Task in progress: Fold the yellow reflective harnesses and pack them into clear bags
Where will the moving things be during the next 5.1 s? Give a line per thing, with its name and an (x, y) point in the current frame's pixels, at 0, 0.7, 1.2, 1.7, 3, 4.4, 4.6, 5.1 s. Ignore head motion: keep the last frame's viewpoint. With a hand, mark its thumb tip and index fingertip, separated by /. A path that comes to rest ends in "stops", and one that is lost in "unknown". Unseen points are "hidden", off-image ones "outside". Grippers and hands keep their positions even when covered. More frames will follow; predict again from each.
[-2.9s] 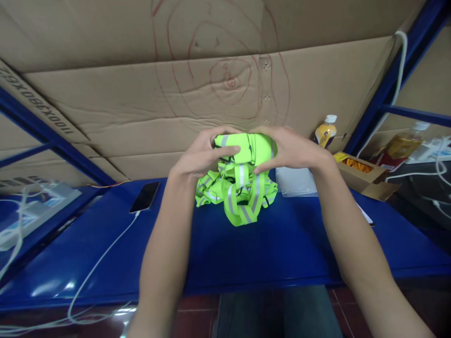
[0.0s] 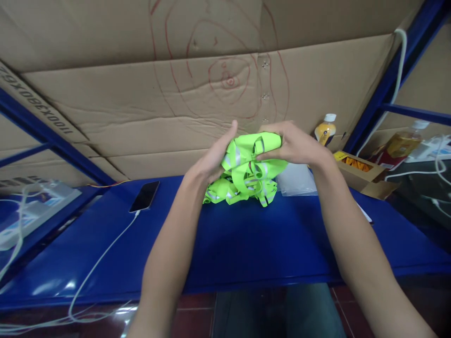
yellow reflective harness: (252, 156) (243, 158) (250, 157) (236, 151) (264, 198) (250, 195) (253, 194) (272, 163)
left hand: (248, 125)/(255, 150) (243, 134)/(242, 148) (253, 170)/(254, 152) (247, 139)/(249, 144) (268, 214)/(270, 186) (264, 201)/(251, 179) (266, 204)/(250, 166) (248, 186)/(231, 157)
right hand: (255, 164)/(265, 152) (253, 149)/(242, 143) (255, 175)/(261, 162) (250, 149)/(239, 140) (266, 211)/(269, 202) (254, 190)/(247, 185) (256, 192)/(254, 194) (272, 166)/(279, 170)

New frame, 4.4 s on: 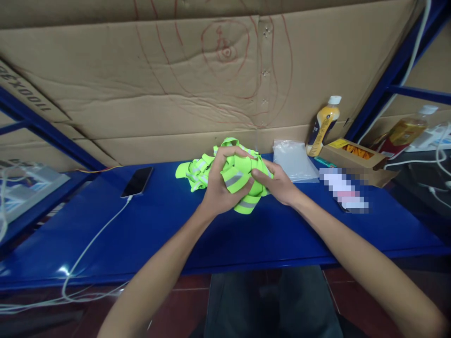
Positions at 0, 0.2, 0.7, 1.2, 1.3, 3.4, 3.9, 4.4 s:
yellow reflective harness: (245, 178) (249, 177) (270, 146) (242, 161) (241, 161) (239, 174) (224, 164) (229, 166)
left hand: (259, 184)/(246, 160) (262, 188)/(246, 147) (244, 170)/(225, 138) unknown
right hand: (249, 173)/(242, 170) (251, 175)/(250, 179) (269, 149)/(276, 155) (242, 170)/(252, 174) (241, 171)/(247, 174) (257, 160)/(248, 166) (230, 190)/(236, 192) (252, 178)/(253, 190)

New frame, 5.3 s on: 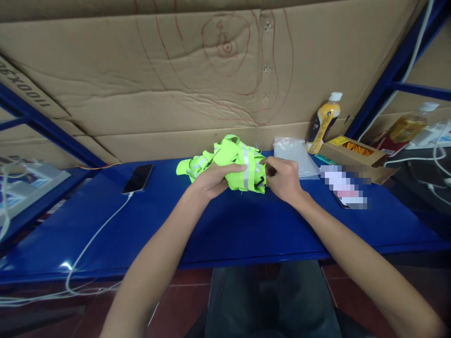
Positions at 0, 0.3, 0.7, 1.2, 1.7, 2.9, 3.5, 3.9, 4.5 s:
yellow reflective harness: (241, 167) (237, 161) (248, 168) (252, 177) (252, 174) (261, 170) (268, 171) (288, 205) (255, 171)
left hand: (250, 167)/(250, 155) (248, 166)/(240, 151) (263, 176)/(249, 156) (274, 184)/(258, 164) unknown
right hand: (267, 173)/(257, 169) (258, 158)/(255, 156) (255, 159)/(257, 162) (258, 157)/(255, 166) (261, 151)/(261, 168) (270, 151)/(261, 152) (286, 136)/(267, 157) unknown

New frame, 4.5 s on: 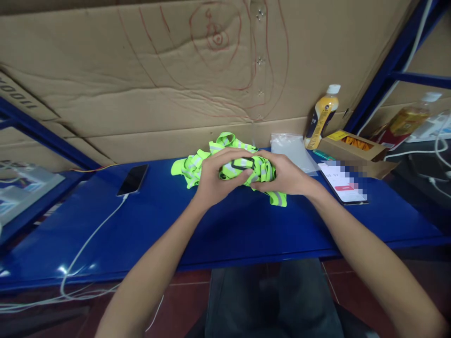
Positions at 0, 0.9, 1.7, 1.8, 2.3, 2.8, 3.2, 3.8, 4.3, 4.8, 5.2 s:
yellow reflective harness: (250, 170) (230, 145) (203, 78) (200, 80) (230, 126) (228, 122) (228, 122) (234, 122) (236, 114) (244, 135) (242, 138)
left hand: (253, 172)/(256, 158) (226, 143)/(222, 142) (176, 46)/(190, 88) (181, 50)/(194, 90) (240, 103)/(228, 117) (231, 97)/(229, 122) (236, 145)/(227, 134) (229, 125)/(223, 108) (232, 113)/(224, 93) (242, 133)/(238, 121) (241, 124)/(236, 124)
right hand: (253, 186)/(248, 164) (272, 148)/(278, 125) (252, 110)/(259, 95) (249, 110)/(253, 90) (234, 141)/(248, 125) (238, 116)/(219, 103) (227, 141)/(229, 120) (243, 143)/(236, 134) (251, 132)/(241, 110) (246, 138)/(252, 135) (244, 143)/(249, 139)

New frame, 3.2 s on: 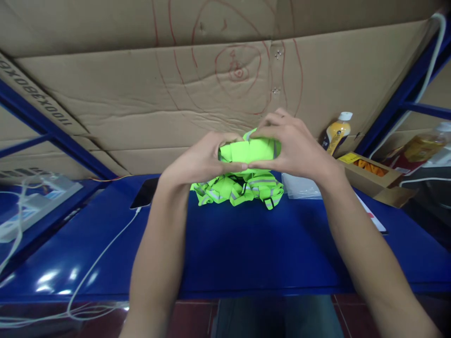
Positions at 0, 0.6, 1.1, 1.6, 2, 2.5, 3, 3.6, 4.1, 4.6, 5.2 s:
yellow reflective harness: (248, 151) (255, 154) (256, 144) (262, 163) (260, 166) (248, 154) (251, 159) (254, 158) (250, 156) (253, 148) (265, 188)
left hand: (255, 173)/(246, 161) (251, 159)/(245, 139) (254, 146)/(246, 127) (260, 162)/(256, 149) (262, 156)/(254, 151) (254, 156)/(244, 156) (255, 173)/(254, 152) (246, 128)/(254, 153) (252, 161)/(247, 145) (260, 162)/(254, 137) (273, 193)/(263, 183)
right hand: (246, 169)/(248, 148) (264, 176)/(255, 163) (271, 163)/(259, 139) (264, 167)/(269, 163) (262, 170)/(266, 166) (253, 157)/(236, 141) (253, 181)/(258, 163) (263, 162)/(269, 162) (256, 180)/(239, 143) (251, 157)/(260, 146) (264, 175)/(269, 175)

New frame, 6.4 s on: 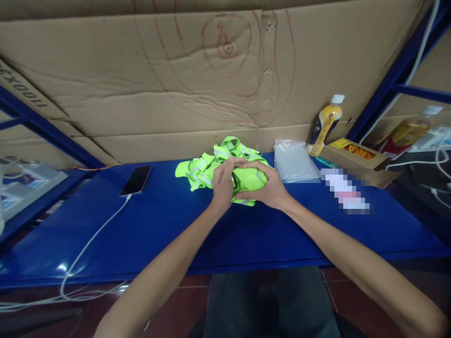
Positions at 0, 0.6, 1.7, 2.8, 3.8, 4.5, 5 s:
yellow reflective harness: (249, 181) (254, 182) (255, 177) (271, 156) (267, 156) (278, 159) (311, 136)
left hand: (233, 155)/(247, 163) (248, 177)/(264, 161) (249, 174)/(255, 166) (238, 148)/(246, 136) (254, 150)/(249, 147) (272, 171)/(268, 143) (277, 147)/(277, 154)
right hand: (233, 200)/(239, 170) (238, 190)/(247, 175) (237, 185)/(246, 165) (271, 150)/(276, 147) (265, 153)/(264, 151) (267, 148)/(274, 149) (308, 130)/(316, 130)

